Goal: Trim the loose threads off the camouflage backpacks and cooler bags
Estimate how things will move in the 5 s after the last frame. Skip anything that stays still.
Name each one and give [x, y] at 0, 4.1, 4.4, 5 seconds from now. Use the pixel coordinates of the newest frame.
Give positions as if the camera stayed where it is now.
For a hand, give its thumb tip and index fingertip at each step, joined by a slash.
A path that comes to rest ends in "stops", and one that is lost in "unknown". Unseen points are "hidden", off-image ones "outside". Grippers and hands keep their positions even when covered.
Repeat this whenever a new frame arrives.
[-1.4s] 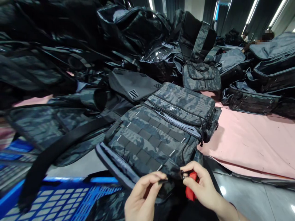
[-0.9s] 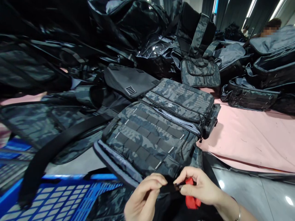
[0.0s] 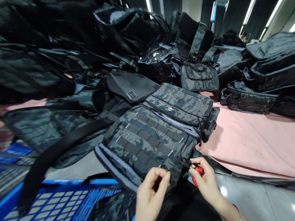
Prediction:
camouflage backpack with webbing: [158, 134] [186, 112] [196, 110] [190, 113]
red thread snips: [197, 171] [224, 170] [220, 180] [248, 147]
right hand: [192, 171]/[190, 164] [225, 160]/[228, 157] [211, 174]/[212, 178] [245, 147]/[243, 144]

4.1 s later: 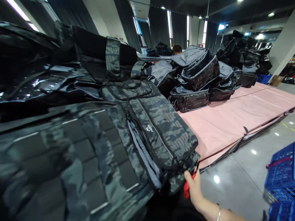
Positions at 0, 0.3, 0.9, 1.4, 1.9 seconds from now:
camouflage backpack with webbing: [111, 153] [114, 150] [120, 151] stops
red thread snips: [189, 183] [183, 202] [198, 146] [191, 145] [187, 148]
right hand: [186, 172]/[189, 165] [172, 205]/[175, 209] [196, 148]/[194, 146] [190, 146]/[188, 146] [189, 147]/[186, 147]

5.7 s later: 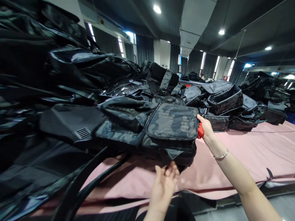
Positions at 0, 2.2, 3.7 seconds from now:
camouflage backpack with webbing: [150, 130] [161, 130] [184, 148]
red thread snips: [200, 130] [188, 169] [226, 123]
left hand: [158, 166]/[168, 163] outside outside
right hand: [197, 115]/[197, 117] [182, 171]/[176, 175] [214, 110]/[217, 111]

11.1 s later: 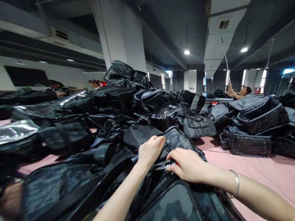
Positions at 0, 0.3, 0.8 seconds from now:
red thread snips: [169, 163] [182, 151] [198, 137]
right hand: [168, 165]/[169, 158] [179, 136]/[179, 134] [176, 137]/[176, 136]

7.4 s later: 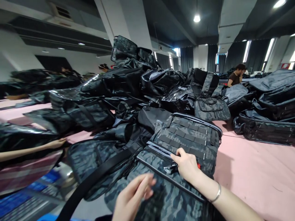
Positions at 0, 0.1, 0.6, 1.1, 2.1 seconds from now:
red thread snips: [198, 166] [199, 165] [177, 151] [169, 148] hidden
right hand: [178, 159]/[171, 158] [179, 159]/[171, 158] [178, 153]/[173, 152] [168, 150]/[168, 150] [176, 152]/[177, 151]

